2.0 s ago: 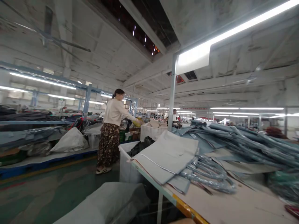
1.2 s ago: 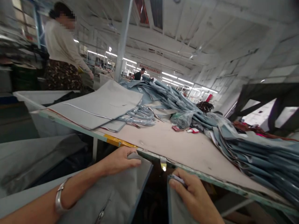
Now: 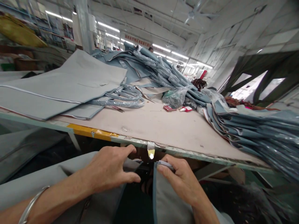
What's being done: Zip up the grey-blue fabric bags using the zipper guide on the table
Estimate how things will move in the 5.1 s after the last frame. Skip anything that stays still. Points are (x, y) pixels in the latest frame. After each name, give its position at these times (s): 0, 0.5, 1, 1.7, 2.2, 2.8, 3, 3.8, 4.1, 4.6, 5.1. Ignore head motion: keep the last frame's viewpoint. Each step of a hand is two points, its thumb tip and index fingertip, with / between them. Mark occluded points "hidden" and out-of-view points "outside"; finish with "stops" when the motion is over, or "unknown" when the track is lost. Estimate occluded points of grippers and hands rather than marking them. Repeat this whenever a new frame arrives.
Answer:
grey-blue fabric zipper bag: (112, 204) (132, 189) (136, 184) (138, 184) (140, 181) (143, 177) (144, 176) (144, 175) (144, 175) (142, 179) (142, 179)
left hand: (137, 173)/(135, 157) (146, 160)/(137, 167) (145, 160)/(137, 164) (147, 159)/(138, 163) (149, 157)/(139, 161) (150, 154)/(140, 161) (151, 152)/(144, 158) unknown
right hand: (159, 165)/(165, 175) (158, 162)/(164, 170) (155, 162)/(162, 168) (154, 159)/(161, 165) (153, 158)/(159, 164) (153, 155)/(159, 162) (154, 152)/(160, 159) (154, 152)/(160, 159) (154, 153)/(159, 160) (154, 158)/(160, 164) (153, 157)/(159, 163)

